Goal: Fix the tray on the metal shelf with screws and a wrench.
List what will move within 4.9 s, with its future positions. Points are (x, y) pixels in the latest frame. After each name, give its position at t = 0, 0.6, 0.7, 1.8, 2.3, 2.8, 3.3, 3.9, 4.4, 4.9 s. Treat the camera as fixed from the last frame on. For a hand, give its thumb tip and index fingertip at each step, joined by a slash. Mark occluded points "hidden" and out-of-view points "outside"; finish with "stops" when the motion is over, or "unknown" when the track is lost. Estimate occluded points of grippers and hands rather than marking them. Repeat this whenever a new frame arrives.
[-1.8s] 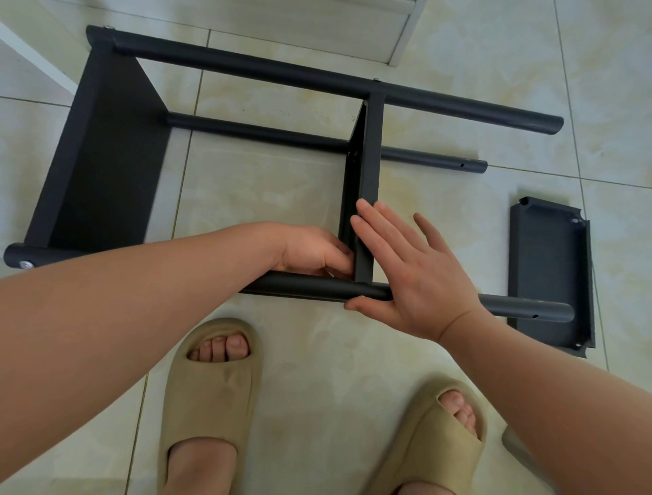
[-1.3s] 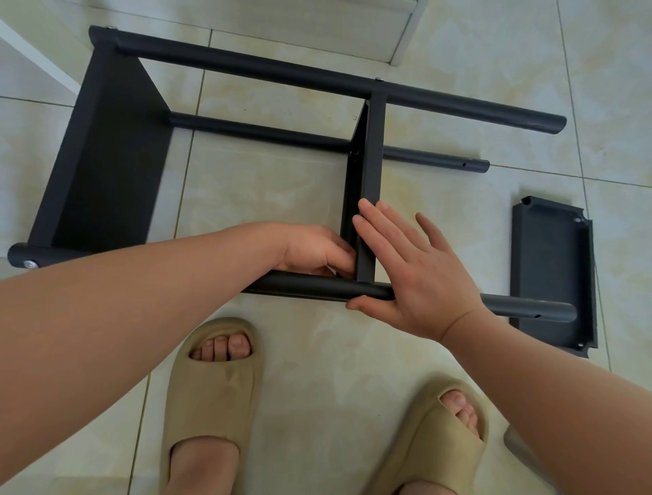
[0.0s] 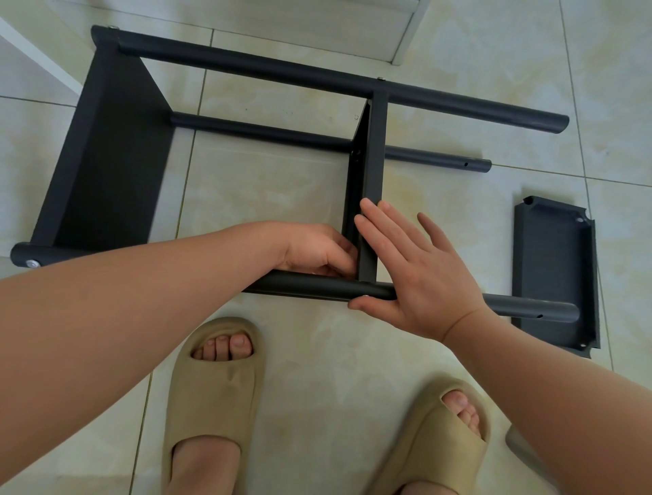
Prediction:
black metal shelf frame: (363, 180) (363, 180) (363, 180) (363, 180) (364, 190) (393, 200) (399, 197) (384, 179) (375, 174) (375, 174)
left hand: (350, 275)/(356, 279) (355, 282)/(361, 281) (352, 282)/(361, 281) (351, 279)/(359, 281) (331, 279)/(293, 299) (338, 208)/(320, 196) (336, 109)/(339, 111) (338, 63)/(334, 27) outside (616, 492)/(637, 458)
right hand: (349, 293)/(365, 214) (349, 293)/(365, 214) (349, 293)/(365, 214) (349, 293)/(364, 214) (348, 297)/(360, 217) (444, 201)/(428, 134) (474, 184)/(502, 75) (448, 124)/(463, 61) outside outside/(634, 453)

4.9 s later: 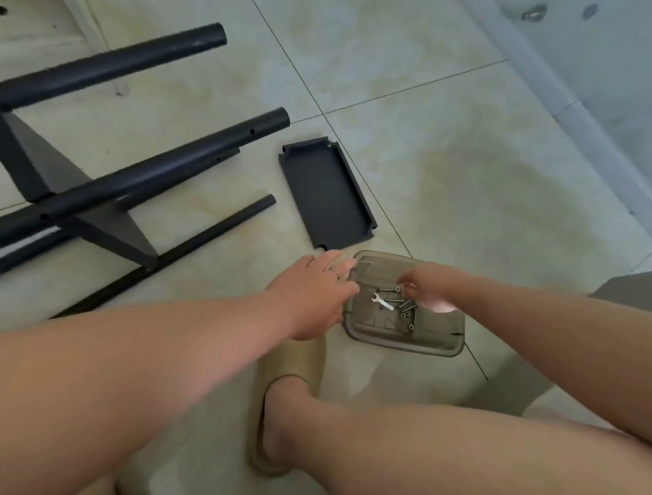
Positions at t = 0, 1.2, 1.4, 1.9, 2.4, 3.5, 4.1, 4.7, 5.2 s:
black metal shelf frame: (71, 199) (71, 199) (71, 199) (86, 194) (112, 197) (119, 198) (121, 205) stops
silver screw: hidden (359, 250) (316, 196) (20, 198) (35, 214) (32, 225) (27, 242) (18, 244) (18, 246)
left hand: (344, 310)/(357, 282) (284, 290)/(290, 279) (198, 255)/(202, 258) outside (36, 250)/(46, 210) (46, 235)/(70, 213) (39, 255)/(69, 226) stops
right hand: (404, 284)/(398, 280) (367, 256)/(365, 258) (323, 206)/(306, 177) (45, 186)/(13, 189) (70, 217)/(55, 216) (61, 227)/(38, 231) (54, 241)/(38, 246) (42, 239)/(26, 247) (39, 238)/(25, 247)

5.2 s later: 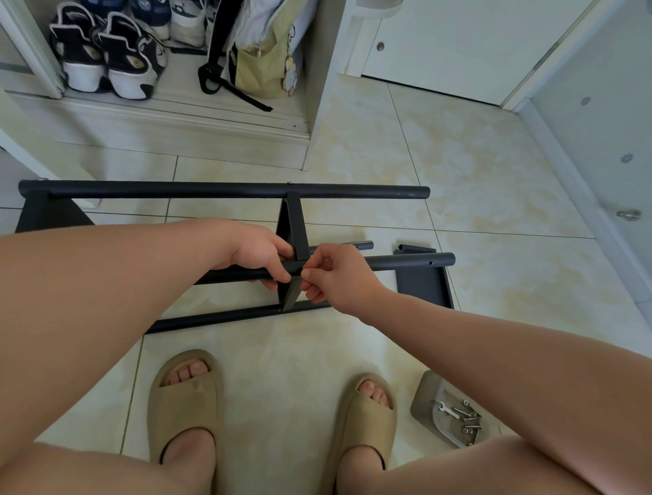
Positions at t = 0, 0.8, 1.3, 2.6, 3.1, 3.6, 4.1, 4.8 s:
right hand: (309, 272)/(310, 277) (313, 273)/(309, 277) (312, 271)/(307, 275) (314, 271)/(308, 279) (308, 270)/(308, 274) (304, 267)/(314, 257) (301, 273)/(315, 273) (302, 265)/(312, 269)

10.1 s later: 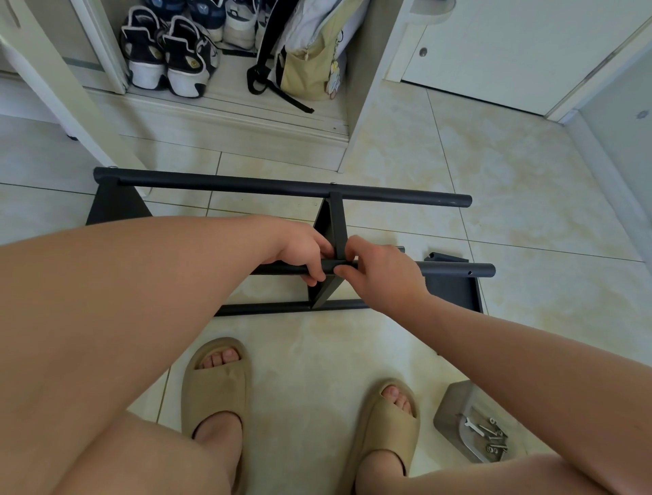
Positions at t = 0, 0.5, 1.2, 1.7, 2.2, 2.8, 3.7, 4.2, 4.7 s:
right hand: (337, 263)/(352, 260) (349, 271)/(347, 262) (350, 261)/(347, 256) (339, 266)/(351, 263) (340, 266)/(351, 263) (358, 278)/(347, 269) (360, 279)/(353, 271) (359, 278)/(350, 266) (376, 285)/(362, 273)

